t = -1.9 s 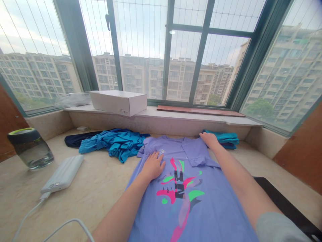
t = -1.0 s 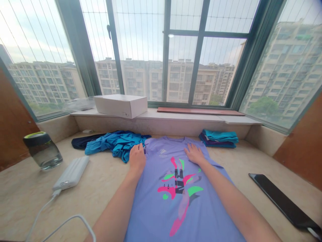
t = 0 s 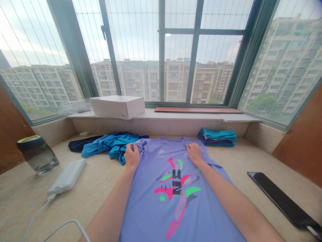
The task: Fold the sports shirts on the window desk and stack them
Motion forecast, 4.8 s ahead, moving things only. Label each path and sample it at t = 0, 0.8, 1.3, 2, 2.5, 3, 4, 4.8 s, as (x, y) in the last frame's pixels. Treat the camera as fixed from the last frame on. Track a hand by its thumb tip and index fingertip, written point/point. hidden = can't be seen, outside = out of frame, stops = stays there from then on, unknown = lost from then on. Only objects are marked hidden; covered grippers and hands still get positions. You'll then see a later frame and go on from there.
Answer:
left hand: (135, 145)/(135, 145) (156, 153)/(160, 151) (153, 159)/(153, 147) (154, 155)/(158, 152) (160, 160)/(161, 158) (161, 167)/(163, 165) (153, 156)/(156, 154) (154, 157)/(155, 157)
right hand: (187, 146)/(185, 146) (183, 151)/(182, 146) (163, 152)/(164, 148) (161, 158)/(160, 152) (180, 154)/(174, 159) (169, 148)/(169, 146) (172, 146)/(173, 147) (182, 160)/(182, 153)

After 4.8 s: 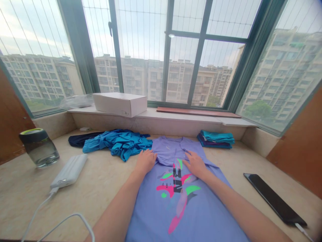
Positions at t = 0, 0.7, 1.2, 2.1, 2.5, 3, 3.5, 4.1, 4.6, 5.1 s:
lavender printed sports shirt: (179, 188) (176, 185) (177, 186) (180, 189) (178, 185) (180, 189) (182, 188) (183, 187) (182, 186) (190, 187)
left hand: (156, 155)/(156, 156) (163, 146)/(160, 142) (169, 151)/(168, 146) (151, 180)/(155, 169) outside/(136, 216) (108, 241)/(123, 232) unknown
right hand: (182, 159)/(183, 153) (188, 160)/(185, 155) (188, 159)/(186, 153) (212, 184)/(205, 176) outside/(235, 228) outside/(250, 237) unknown

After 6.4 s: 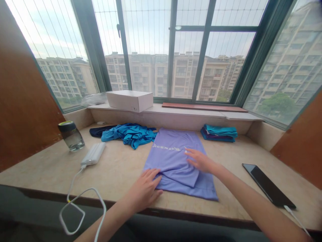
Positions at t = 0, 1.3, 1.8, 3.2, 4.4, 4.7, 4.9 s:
lavender printed sports shirt: (177, 161) (183, 162) (183, 156) (183, 143) (179, 154) (179, 150) (179, 155)
left hand: (160, 191)/(164, 179) (163, 144)/(168, 140) (169, 151)/(168, 150) (168, 148)/(172, 146) (169, 152)/(173, 151) (175, 157)/(177, 154) (176, 160)/(179, 155)
right hand: (189, 164)/(187, 158) (199, 145)/(197, 138) (194, 152)/(190, 147) (198, 149)/(195, 150) (194, 154)/(191, 149) (186, 164)/(182, 155) (189, 160)/(185, 158)

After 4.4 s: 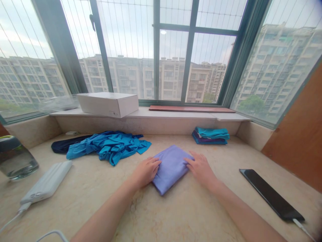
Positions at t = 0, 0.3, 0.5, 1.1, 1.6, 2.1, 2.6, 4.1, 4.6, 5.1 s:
lavender printed sports shirt: (170, 167) (170, 162) (170, 171) (180, 190) (174, 186) (173, 180) (167, 185) (175, 178) (171, 173) (176, 175)
left hand: (158, 167)/(163, 164) (165, 174)/(168, 168) (167, 178)/(170, 170) (166, 175)/(163, 156) (164, 164)/(164, 159) (159, 169)/(162, 165) (154, 169)/(159, 164) (171, 159)/(173, 159) (167, 159)/(168, 158) (170, 160)/(172, 169)
right hand: (188, 165)/(183, 160) (180, 182)/(174, 169) (183, 177)/(177, 174) (187, 164)/(182, 160) (183, 180)/(180, 160) (188, 166)/(185, 168) (186, 185)/(174, 182) (180, 163)/(179, 150) (172, 173)/(176, 154) (179, 167)/(172, 167)

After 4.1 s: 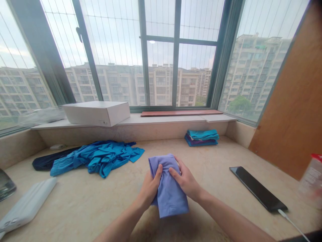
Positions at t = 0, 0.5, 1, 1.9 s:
lavender printed sports shirt: (168, 184) (165, 179) (169, 181) (200, 130)
left hand: (162, 165)/(166, 165) (159, 165)/(161, 164) (163, 166)/(166, 176) (159, 172)/(161, 185)
right hand: (171, 168)/(172, 155) (164, 179)/(169, 159) (171, 173)/(165, 173) (201, 128)/(204, 130)

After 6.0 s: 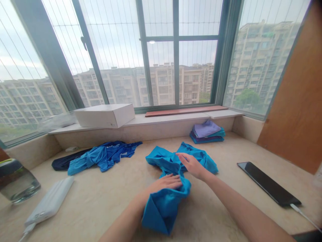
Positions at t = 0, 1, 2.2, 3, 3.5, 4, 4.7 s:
turquoise sports shirt: (174, 178) (183, 181) (172, 171) (173, 179) (170, 175) (161, 193) (178, 209)
left hand: (183, 201)/(190, 191) (174, 183)/(176, 165) (155, 161)/(145, 147) (139, 163)/(143, 154) (87, 121)/(97, 118) (148, 153)/(150, 147) (153, 204)/(156, 190)
right hand: (179, 157)/(175, 155) (188, 148)/(178, 149) (179, 166)/(175, 164) (187, 154)/(185, 156) (232, 145)/(226, 145) (181, 143)/(183, 141) (203, 199)/(198, 188)

